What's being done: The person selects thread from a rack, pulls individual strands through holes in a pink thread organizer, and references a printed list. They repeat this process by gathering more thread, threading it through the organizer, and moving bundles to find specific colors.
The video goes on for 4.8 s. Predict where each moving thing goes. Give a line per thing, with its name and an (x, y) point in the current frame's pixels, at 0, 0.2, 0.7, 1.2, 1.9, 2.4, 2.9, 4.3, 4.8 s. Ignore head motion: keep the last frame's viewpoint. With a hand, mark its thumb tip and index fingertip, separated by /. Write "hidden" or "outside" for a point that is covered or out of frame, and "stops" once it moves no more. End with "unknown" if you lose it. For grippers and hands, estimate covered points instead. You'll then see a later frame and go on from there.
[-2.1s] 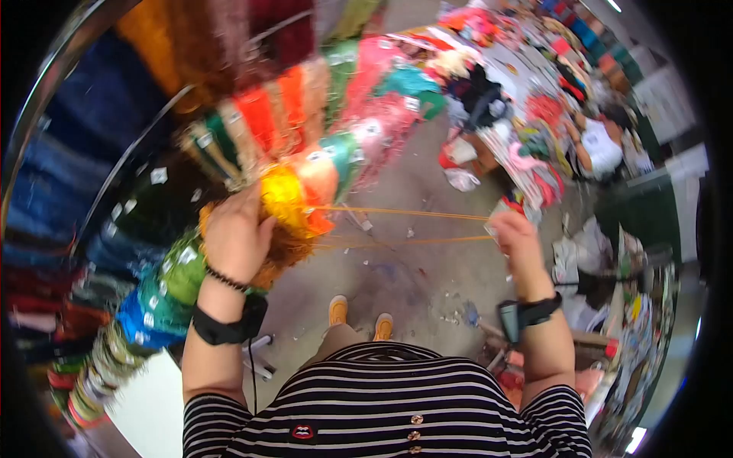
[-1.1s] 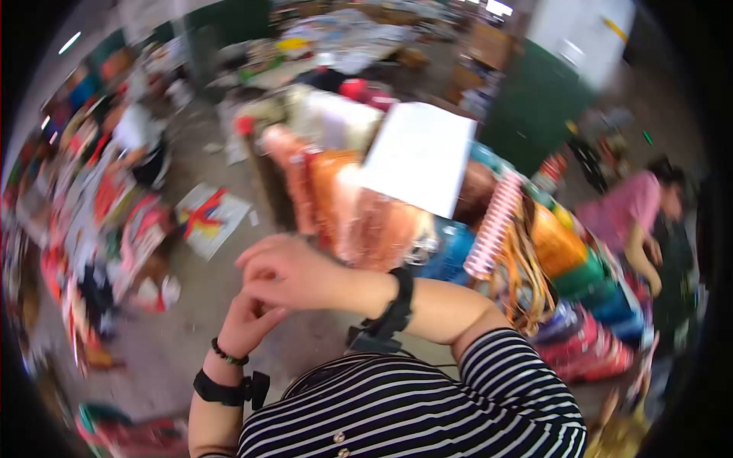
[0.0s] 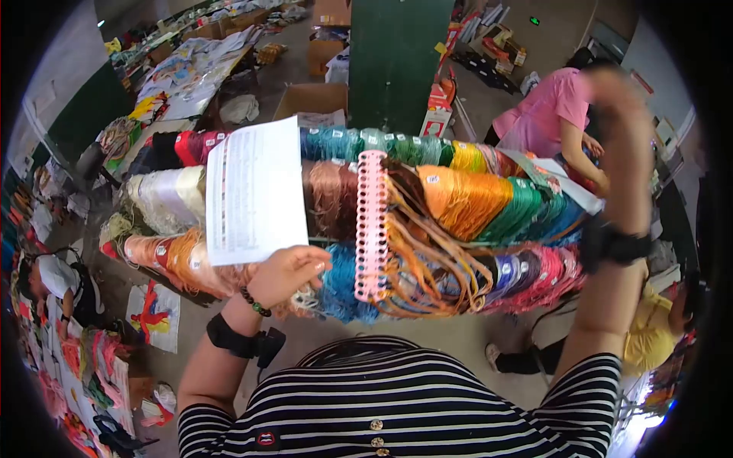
pink thread organizer: (371, 226) (371, 226) (371, 230) (373, 235) (368, 231) (369, 231) (366, 237) (417, 231) (402, 234)
orange thread strand: hidden hidden hidden hidden (345, 167) (359, 163) (377, 158) (283, 184) (283, 184)
left hand: (321, 264)/(328, 258) (335, 175)/(340, 172) (357, 157)/(358, 145) (358, 156)/(356, 141) (333, 159)/(334, 146) (357, 139)/(358, 135) (363, 164)/(369, 134) (214, 152)/(217, 146) (210, 199)/(220, 208)
right hand: (602, 88)/(599, 77) (409, 155)/(406, 156) (370, 154)/(369, 165) (368, 152)/(371, 162) (367, 155)/(370, 158) (373, 154)/(374, 148) (375, 182)/(378, 190) (437, 186)/(431, 192) (422, 195)/(420, 200)

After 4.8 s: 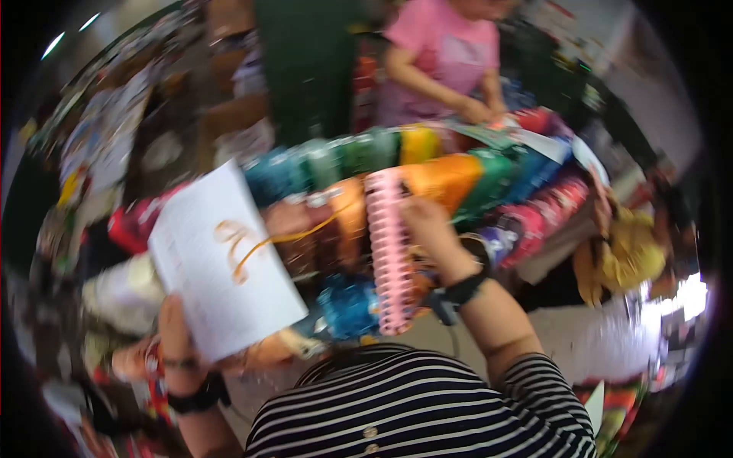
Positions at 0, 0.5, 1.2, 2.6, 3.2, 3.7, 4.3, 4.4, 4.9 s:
pink thread organizer: (389, 252) (386, 257) (375, 257) (355, 256) (439, 223) stops
left hand: (175, 295)/(191, 300) (216, 312)/(211, 295) (381, 253)/(371, 255) (360, 255)/(352, 263) (554, 170)/(554, 146) (548, 157)/(552, 151) (522, 179)/(523, 160) (510, 193)/(510, 174) (488, 215)/(485, 204)
right hand: (401, 207)/(398, 212) (427, 218)/(435, 215) (515, 239)/(513, 231) (551, 204)/(551, 199) (560, 175)/(557, 177) (562, 170)/(559, 171) (540, 128)/(538, 129) (527, 126)/(525, 128) (498, 125)/(498, 127)

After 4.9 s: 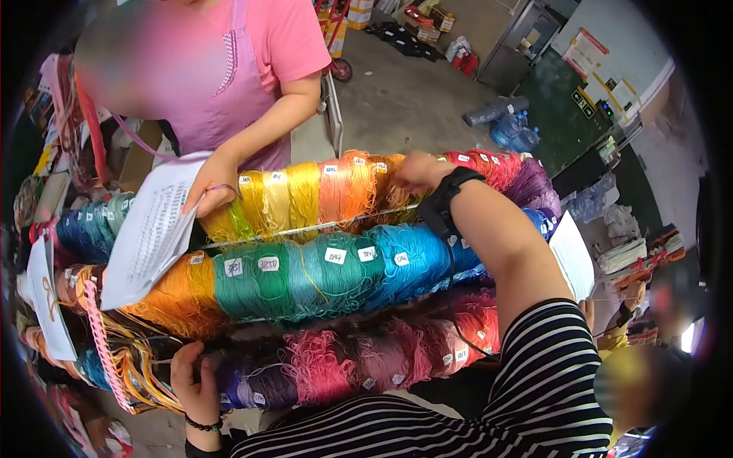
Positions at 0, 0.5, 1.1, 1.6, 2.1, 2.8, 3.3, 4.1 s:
dark orange thread strand: hidden hidden hidden hidden hidden (400, 166) (396, 167) (679, 203)
left hand: (204, 363)/(199, 348) (210, 362)/(208, 352) (212, 361)/(213, 352) (211, 363)/(213, 352) (213, 363)/(215, 352) (397, 160)/(396, 173) (386, 152)/(388, 162) (384, 169)/(380, 175)

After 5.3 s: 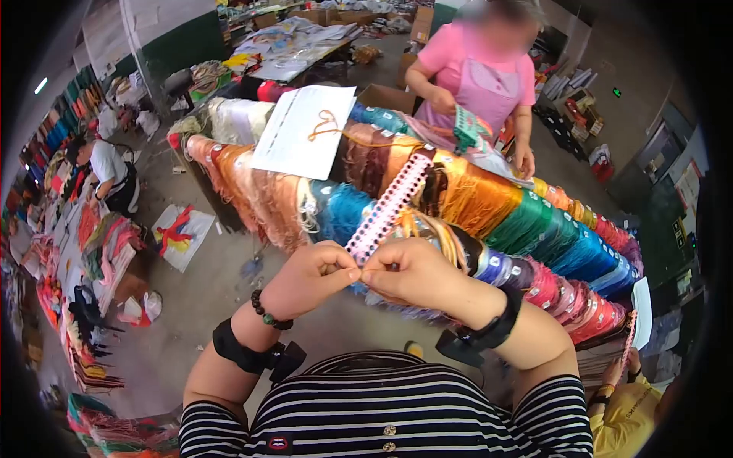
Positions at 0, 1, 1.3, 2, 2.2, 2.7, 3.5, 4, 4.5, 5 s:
pink thread organizer: (389, 206) (389, 206) (389, 206) (393, 213) (393, 212) (389, 203) (391, 199) (422, 198) (425, 205) (426, 212)
dark orange thread strand: (362, 273) (412, 225) (432, 172) (415, 168) (414, 168) (408, 160) (413, 196) (360, 131) (390, 193) (390, 193)
left hand: (355, 274)/(355, 273) (385, 212)/(388, 214) (398, 147)/(402, 150) (409, 153)/(411, 147) (408, 154)/(409, 146) (396, 136)/(398, 132) (403, 156)/(414, 137) (298, 71)/(312, 72) (313, 213)/(321, 209) (251, 151)/(250, 145)
right hand: (370, 279)/(369, 282) (485, 187)/(475, 184) (452, 156)/(452, 158) (416, 158)/(414, 168) (416, 153)/(415, 163) (412, 157)/(412, 158) (416, 163)/(418, 170) (435, 168)/(439, 172) (445, 172)/(446, 177) (432, 194)/(442, 189)

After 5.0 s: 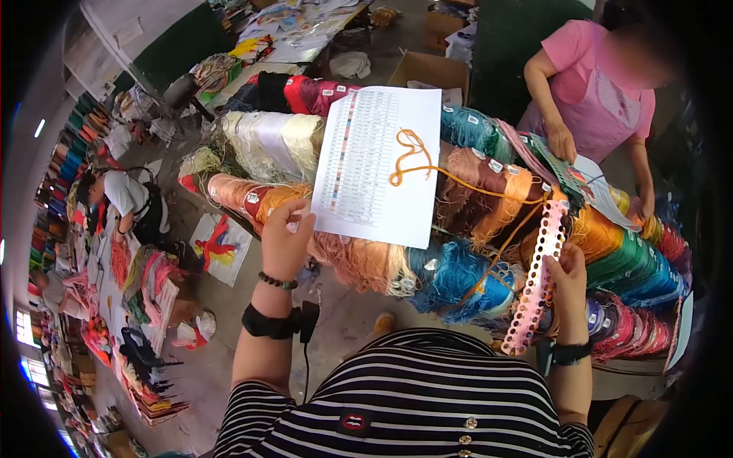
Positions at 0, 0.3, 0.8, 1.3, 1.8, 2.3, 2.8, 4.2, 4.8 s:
left hand: (309, 216)/(303, 204) (315, 190)/(308, 175) (318, 193)/(314, 168) (320, 191)/(318, 168) (319, 194)/(319, 166) (326, 192)/(323, 166) stops
right hand: (551, 258)/(559, 247) (545, 260)/(551, 252) (545, 260)/(549, 254) stops

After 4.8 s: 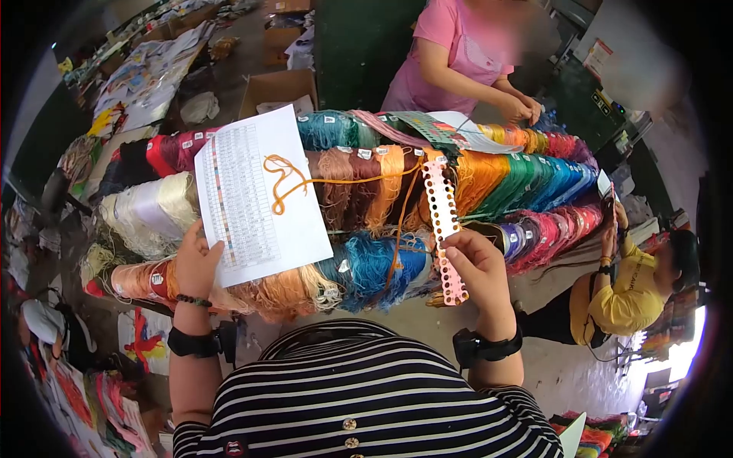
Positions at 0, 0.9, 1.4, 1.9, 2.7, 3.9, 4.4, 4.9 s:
pink thread organizer: (444, 230) (444, 229) (443, 227) (442, 227) (442, 226) (440, 206) stops
printed color list: (261, 196) (261, 196) (261, 196) (259, 197) (259, 197) (258, 199) (246, 172) (246, 172)
left hand: (218, 244)/(204, 221) (218, 244)/(204, 221) (218, 244)/(203, 222) (215, 253)/(204, 220) (219, 248)/(205, 219) (215, 250)/(200, 222) (83, 263)/(71, 251) (76, 280)/(72, 277)
right hand: (450, 251)/(448, 243) (444, 258)/(442, 253) (439, 251)/(437, 245) (431, 252)/(430, 246) (427, 253)/(426, 247) (349, 250)/(347, 242) (112, 246)/(115, 240) (106, 274)/(107, 271)

